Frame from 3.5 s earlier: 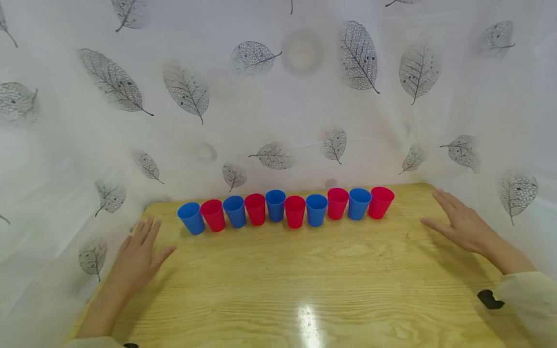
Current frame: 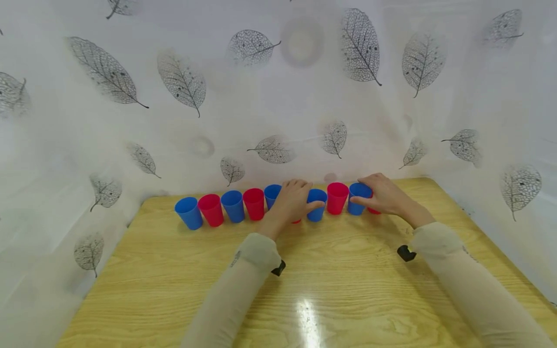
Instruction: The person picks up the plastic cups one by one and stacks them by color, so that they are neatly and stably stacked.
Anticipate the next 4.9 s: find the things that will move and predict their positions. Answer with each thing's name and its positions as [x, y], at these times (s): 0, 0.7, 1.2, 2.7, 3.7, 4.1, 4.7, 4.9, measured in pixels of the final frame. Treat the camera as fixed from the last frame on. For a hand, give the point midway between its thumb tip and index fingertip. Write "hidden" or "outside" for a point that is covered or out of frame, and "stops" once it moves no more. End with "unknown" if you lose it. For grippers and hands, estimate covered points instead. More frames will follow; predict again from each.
blue plastic cup: [358, 199] [358, 201] [359, 211] [362, 241] [335, 258] [334, 259] [316, 267] [311, 270]
blue plastic cup: [317, 205] [318, 206] [326, 216] [315, 249] [292, 264] [282, 266] [271, 265] [266, 262]
left hand: [319, 194] [321, 199] [328, 210] [320, 245] [295, 260] [286, 260] [273, 258] [267, 255]
right hand: [355, 191] [355, 194] [356, 207] [360, 234] [331, 255] [330, 255] [312, 267] [305, 271]

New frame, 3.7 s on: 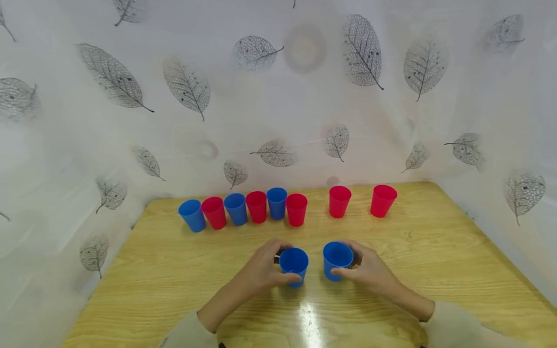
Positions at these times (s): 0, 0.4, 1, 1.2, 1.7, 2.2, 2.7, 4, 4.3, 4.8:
blue plastic cup: [337, 261] [336, 262] [318, 269] [313, 273] [310, 273] [310, 274] [310, 278] stops
blue plastic cup: [294, 267] [284, 268] [274, 267] [268, 264] [266, 254] [283, 244] [301, 243] [310, 265] stops
left hand: [297, 263] [288, 262] [275, 261] [269, 257] [266, 246] [284, 237] [303, 234] [314, 249] [311, 246] [295, 230]
right hand: [333, 258] [332, 258] [314, 270] [307, 273] [305, 275] stops

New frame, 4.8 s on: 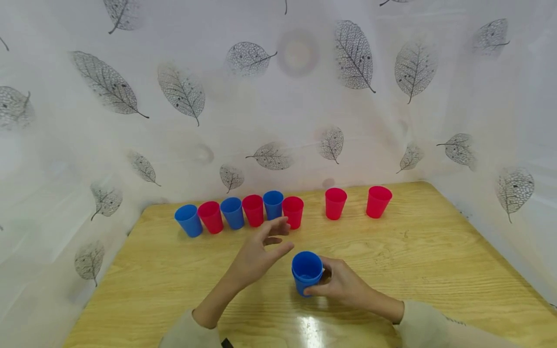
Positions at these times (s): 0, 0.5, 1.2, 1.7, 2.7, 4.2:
blue plastic cup: [273, 205] [273, 205] [273, 205] [273, 205] [273, 207] [266, 195]
left hand: [290, 232] [272, 210] [269, 189] [274, 192] [274, 199] [265, 187]

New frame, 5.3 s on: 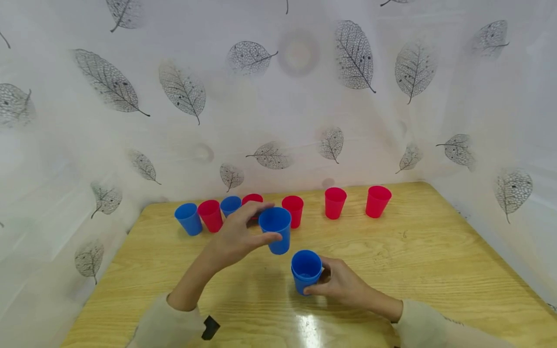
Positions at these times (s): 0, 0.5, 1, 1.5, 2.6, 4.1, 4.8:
blue plastic cup: [276, 230] [296, 236] [307, 248] [308, 252] [306, 262] stops
left hand: [277, 222] [296, 229] [309, 242] [309, 247] [294, 244] [220, 204] [229, 199]

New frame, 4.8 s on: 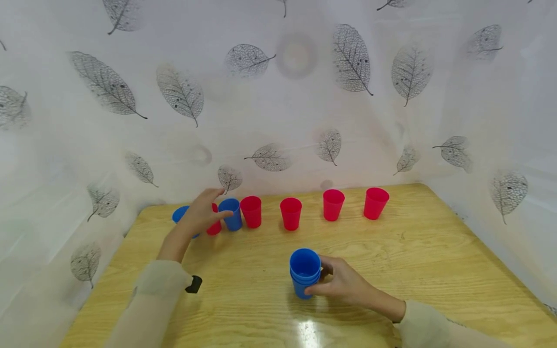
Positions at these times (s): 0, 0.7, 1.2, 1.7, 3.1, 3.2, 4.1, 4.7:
blue plastic cup: [231, 215] [230, 214] [228, 211] [225, 201] [259, 235] [264, 235] [308, 242] [305, 251]
left hand: [227, 201] [231, 207] [229, 202] [225, 194] [260, 227] [266, 227] [311, 235] [309, 247]

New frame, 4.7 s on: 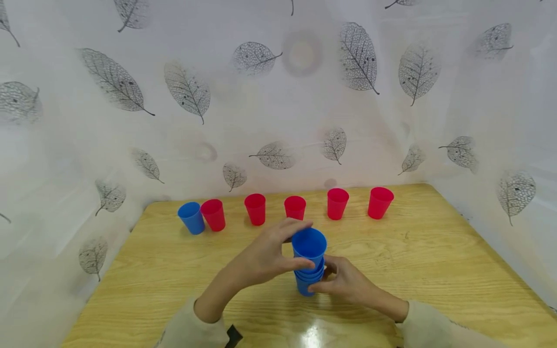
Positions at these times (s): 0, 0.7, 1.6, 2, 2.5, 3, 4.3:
left hand: [313, 245] [309, 246] [259, 248] [237, 240] [212, 231] [180, 216] [182, 213]

